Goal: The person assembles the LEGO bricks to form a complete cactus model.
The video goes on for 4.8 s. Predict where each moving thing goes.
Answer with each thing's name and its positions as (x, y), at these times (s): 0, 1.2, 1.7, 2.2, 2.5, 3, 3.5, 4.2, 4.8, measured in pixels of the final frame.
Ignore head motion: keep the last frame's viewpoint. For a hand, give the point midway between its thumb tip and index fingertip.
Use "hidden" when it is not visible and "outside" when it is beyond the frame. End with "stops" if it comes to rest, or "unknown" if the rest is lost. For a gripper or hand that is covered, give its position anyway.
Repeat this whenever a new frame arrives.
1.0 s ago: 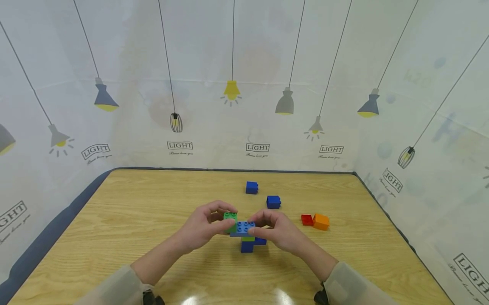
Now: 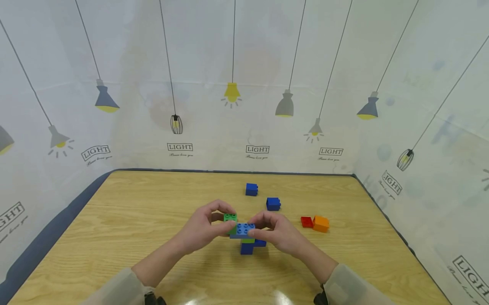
flat red LEGO brick: (306, 222) (306, 222) (306, 222) (306, 222) (306, 222) (306, 222) (306, 222) (298, 214) (285, 216)

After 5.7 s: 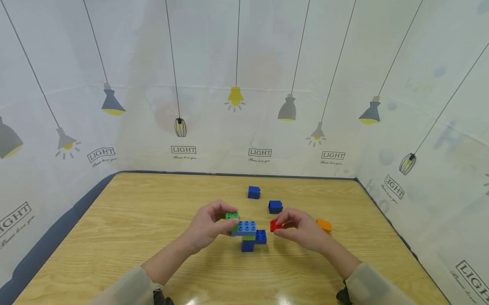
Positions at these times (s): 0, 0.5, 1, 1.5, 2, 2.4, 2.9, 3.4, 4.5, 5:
flat red LEGO brick: (276, 225) (268, 231) stops
right hand: (275, 225) (265, 228) (263, 227) (263, 228) (263, 228) (262, 229) (262, 229) (263, 227) (312, 212) (318, 222)

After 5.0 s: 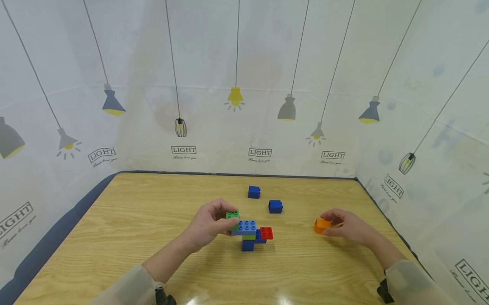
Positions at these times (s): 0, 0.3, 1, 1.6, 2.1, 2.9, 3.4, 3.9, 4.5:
orange LEGO brick: (322, 226) (322, 226) (319, 224) (301, 222) (286, 224) (274, 225) stops
right hand: (318, 222) (319, 224) (315, 222) (296, 219) (283, 219) (270, 220) stops

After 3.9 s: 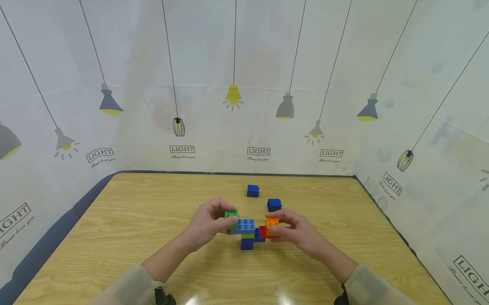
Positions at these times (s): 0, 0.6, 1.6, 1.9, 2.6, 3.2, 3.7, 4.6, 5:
right hand: (268, 218) (268, 218) (268, 218) (268, 218) (277, 208) (283, 200) (278, 198) stops

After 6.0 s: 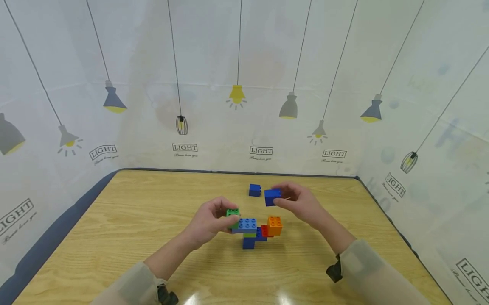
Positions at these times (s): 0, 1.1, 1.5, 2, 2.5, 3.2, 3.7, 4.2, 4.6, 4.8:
dark blue square LEGO brick: (273, 197) (256, 215) (253, 217) stops
right hand: (272, 193) (254, 209) (250, 209) stops

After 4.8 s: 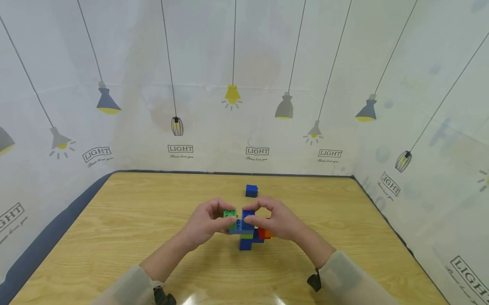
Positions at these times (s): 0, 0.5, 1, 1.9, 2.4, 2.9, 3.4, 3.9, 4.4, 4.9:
dark blue square LEGO brick: (251, 191) (251, 191) (251, 191) (251, 191) (251, 191) (251, 189) (255, 192) (265, 191) (269, 193) (269, 194)
right hand: (245, 212) (252, 203) (270, 193) (265, 186) (256, 186) (254, 187) (257, 191) (266, 188) (269, 188) (270, 190)

